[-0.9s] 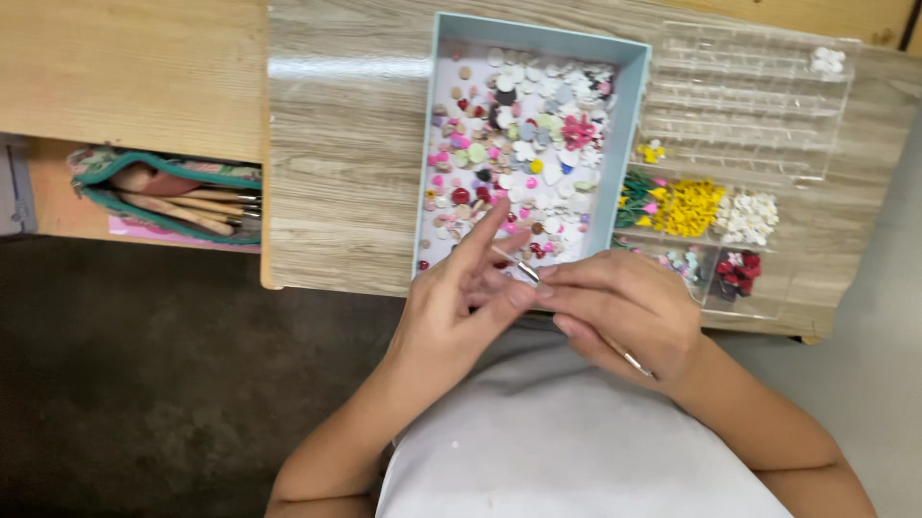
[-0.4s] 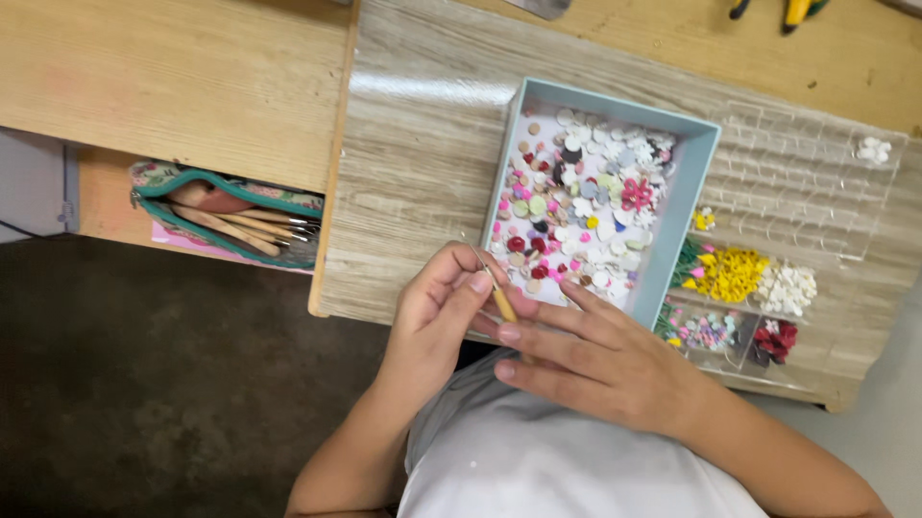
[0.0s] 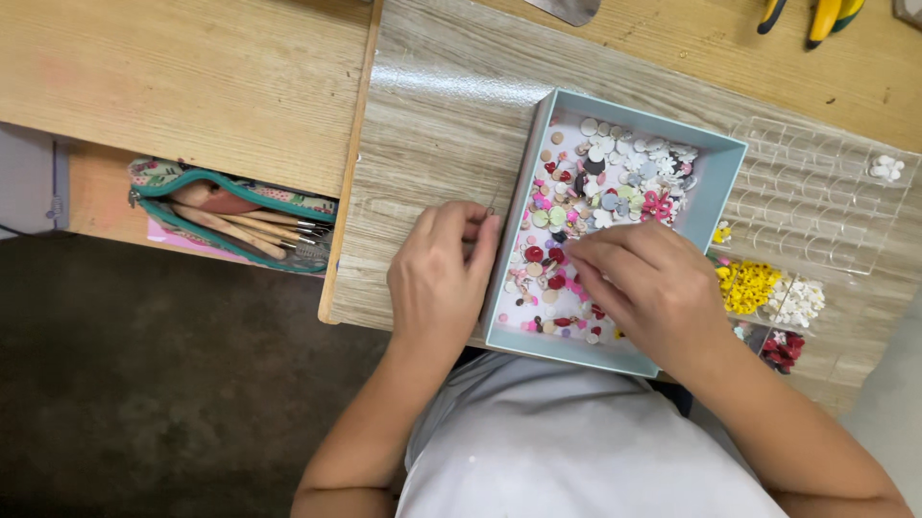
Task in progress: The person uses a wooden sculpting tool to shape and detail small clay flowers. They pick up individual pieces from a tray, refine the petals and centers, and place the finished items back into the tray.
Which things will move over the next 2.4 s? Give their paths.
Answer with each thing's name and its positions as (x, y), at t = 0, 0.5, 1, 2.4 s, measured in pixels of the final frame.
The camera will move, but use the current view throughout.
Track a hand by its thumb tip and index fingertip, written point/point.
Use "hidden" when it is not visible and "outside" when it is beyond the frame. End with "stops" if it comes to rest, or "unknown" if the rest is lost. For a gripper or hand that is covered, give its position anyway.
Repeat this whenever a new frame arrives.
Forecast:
wooden sculpting tool with metal tips: (508, 282) (485, 239) stops
small purple clay flower: hidden hidden (538, 200) (512, 212)
left hand: (490, 222)/(481, 222) (479, 212)/(467, 203) (485, 209)/(478, 200) (508, 219)/(509, 202)
right hand: (576, 260)/(573, 250) (567, 236)/(567, 225) (544, 205)/(548, 200) (566, 180)/(568, 174)

